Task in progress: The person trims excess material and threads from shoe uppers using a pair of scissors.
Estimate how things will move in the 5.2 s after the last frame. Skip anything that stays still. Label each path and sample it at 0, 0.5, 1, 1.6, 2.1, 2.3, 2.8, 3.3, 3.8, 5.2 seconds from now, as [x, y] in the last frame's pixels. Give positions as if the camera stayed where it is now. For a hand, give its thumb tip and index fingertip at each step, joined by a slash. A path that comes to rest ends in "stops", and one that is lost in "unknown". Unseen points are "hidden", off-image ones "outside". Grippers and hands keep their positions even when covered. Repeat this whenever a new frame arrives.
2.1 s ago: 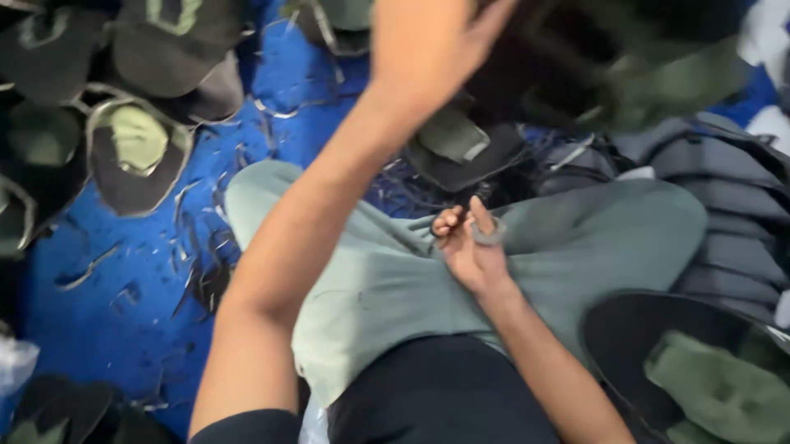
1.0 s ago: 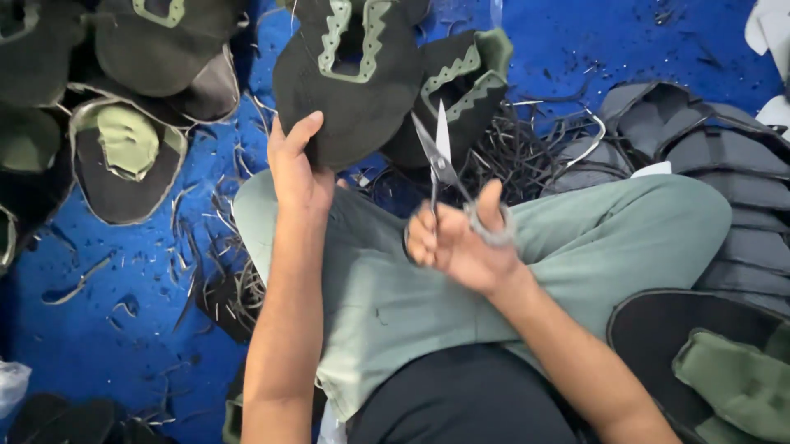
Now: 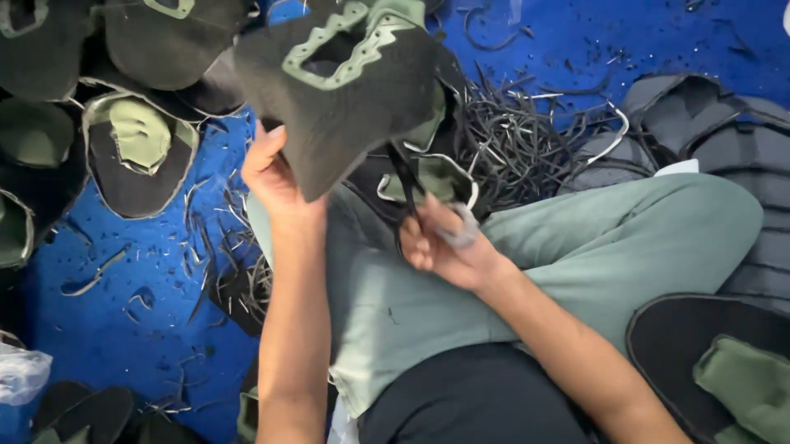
black-handled metal scissors: [413, 197] [405, 266] [397, 282] [366, 279] [350, 275] [366, 277] [438, 199] [434, 170] [420, 184] [370, 134]
black and green shoe upper: [339, 86] [320, 225] [317, 220] [319, 219] [326, 215] [332, 214] [318, 219] [319, 207] [298, 181] [280, 191]
left hand: [278, 140]/[276, 95] [265, 272]/[224, 257] [314, 263]/[287, 234] [268, 244]/[262, 235] [275, 252]/[269, 248] [265, 245]/[263, 246] [390, 258]/[374, 225] [361, 247]/[354, 247] [286, 227]/[286, 232] [255, 237]/[257, 240]
right hand: [435, 194]/[424, 230] [438, 314]/[425, 309] [443, 323]/[427, 327] [416, 304]/[422, 322] [396, 306]/[404, 318] [415, 310]/[417, 319] [418, 214]/[421, 216] [415, 207]/[414, 205] [414, 251]/[418, 250] [364, 180]/[376, 150]

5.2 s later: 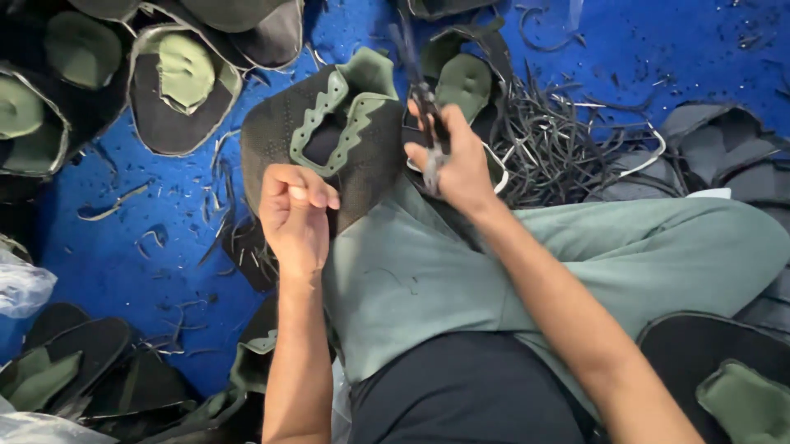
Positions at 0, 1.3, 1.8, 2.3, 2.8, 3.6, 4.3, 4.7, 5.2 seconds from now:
black-handled metal scissors: [426, 105] [513, 113] [424, 129] [523, 159] [479, 134] [446, 229] [496, 217] [528, 129] [451, 151]
black and green shoe upper: [327, 142] [365, 120] [333, 110] [376, 102] [361, 105] [337, 99] [343, 104] [355, 157] [341, 177]
left hand: [297, 181]/[297, 186] [390, 228]/[356, 185] [347, 205]/[344, 211] [428, 230]/[402, 184] [387, 219]/[390, 196] [393, 192]/[384, 179] [387, 197]/[385, 182] [244, 211]/[259, 185] [290, 206]/[262, 158]
right hand: [409, 150]/[427, 122] [440, 159]/[472, 153] [392, 176]/[395, 169] [469, 222]/[463, 205] [433, 190]/[450, 179] [457, 291]/[455, 280] [469, 232]/[503, 229] [507, 173]/[490, 168] [420, 212]/[433, 204]

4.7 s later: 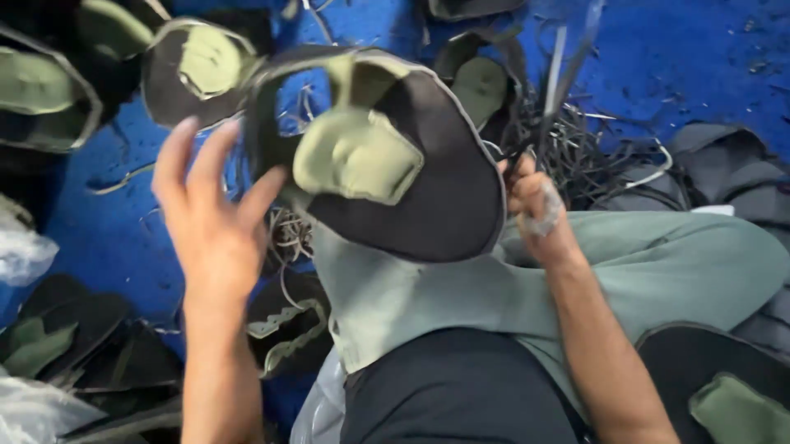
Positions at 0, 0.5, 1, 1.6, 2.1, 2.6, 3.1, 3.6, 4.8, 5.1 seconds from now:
black-handled metal scissors: [543, 138] [467, 156] [451, 202] [416, 254] [403, 242] [399, 243] [416, 261] [460, 240] [483, 185] [465, 138]
black and green shoe upper: [377, 154] [359, 174] [370, 166] [374, 161] [375, 162] [371, 164] [376, 163] [379, 161] [367, 171] [368, 172]
left hand: [266, 201]/[283, 175] [308, 199]/[284, 151] [373, 228]/[331, 182] [344, 198]/[342, 203] [339, 197]/[341, 204] [296, 184]/[269, 146] [339, 227]/[322, 202] [333, 228]/[311, 198] [339, 200]/[303, 173] [340, 200]/[304, 175]
right hand: [521, 181]/[503, 175] [433, 214]/[446, 207] [430, 239]/[448, 230] [475, 293]/[453, 314] [453, 275]/[445, 299] [428, 288]/[443, 294] [426, 296]/[441, 301] [454, 297]/[490, 272] [459, 221]/[485, 201] [463, 199]/[489, 168]

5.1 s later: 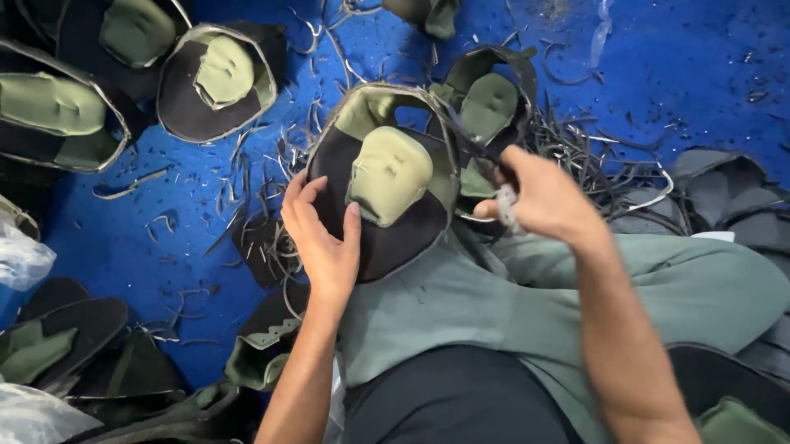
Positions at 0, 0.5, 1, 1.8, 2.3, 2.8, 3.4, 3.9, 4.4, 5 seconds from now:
black-handled metal scissors: [481, 152] [488, 127] [480, 137] [495, 108] [572, 184] [590, 227] [589, 201] [595, 205] [528, 196] [495, 174]
black and green shoe upper: [383, 183] [381, 181] [382, 183] [381, 187] [392, 196] hidden hidden hidden hidden hidden
black and green shoe upper with white edging: [481, 187] [481, 187] [481, 187] [481, 187] [481, 187] [481, 187] [465, 181] [500, 169] [518, 33] [582, 76]
left hand: [353, 209]/[319, 183] [354, 207]/[322, 181] [357, 207]/[325, 181] [356, 211]/[329, 184] [367, 197]/[338, 159] unknown
right hand: [476, 213]/[504, 183] [504, 190]/[548, 158] [486, 192]/[533, 171] [512, 156]/[553, 135] [547, 198]/[521, 214] [572, 218]/[567, 221] [545, 212]/[544, 211] [553, 210]/[551, 208] [539, 219]/[503, 241] [526, 170]/[469, 203]

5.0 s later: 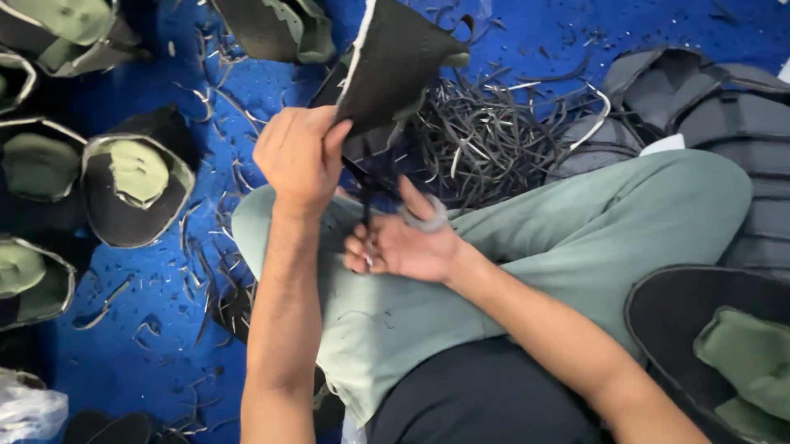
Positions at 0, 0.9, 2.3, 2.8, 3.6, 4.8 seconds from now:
black-handled metal scissors: [377, 191] [396, 247] [361, 297] [331, 291] [407, 232] [359, 255]
black and green shoe upper with white edging: [393, 74] [266, 232] [276, 222] [280, 221] [252, 223] [243, 216]
left hand: [350, 117]/[334, 116] [188, 271]/[169, 260] [259, 279]/[240, 272] [261, 273]/[254, 275] [300, 266]/[265, 265] [283, 238]/[252, 250]
right hand: [406, 173]/[363, 230] [404, 301]/[413, 296] [416, 310]/[414, 331] [379, 309]/[395, 325] [391, 296]/[396, 276] [384, 318]/[372, 301]

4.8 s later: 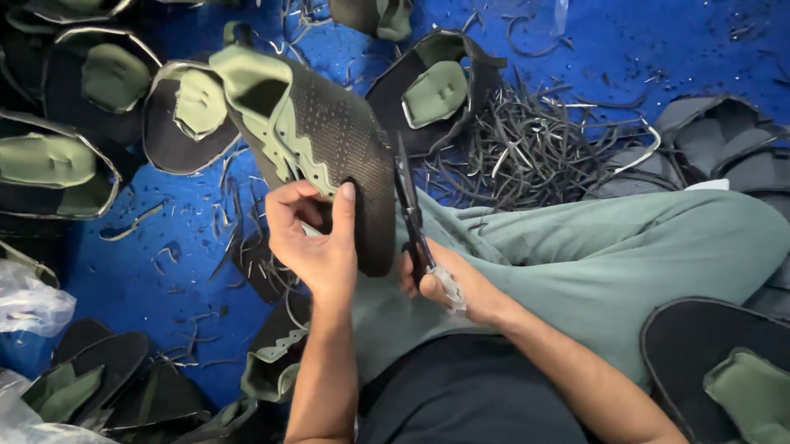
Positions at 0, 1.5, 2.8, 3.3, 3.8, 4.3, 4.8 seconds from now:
black-handled metal scissors: [412, 224] [490, 185] [405, 258] [413, 260] [394, 253] [374, 249] [367, 251]
black and green shoe upper with white edging: [318, 154] [362, 193] [359, 174] [356, 182] [358, 182] [359, 188] [355, 191]
left hand: [347, 187]/[316, 191] [271, 233]/[293, 204] [334, 218]/[325, 218] [316, 226]/[315, 207] [302, 215]/[303, 210] [273, 232]/[271, 228] [290, 173]/[274, 171]
right hand: [430, 288]/[408, 274] [433, 219]/[444, 205] [459, 291]/[459, 311] [468, 296]/[455, 313] [436, 290]/[438, 305] [400, 288]/[422, 297] [399, 292]/[412, 301]

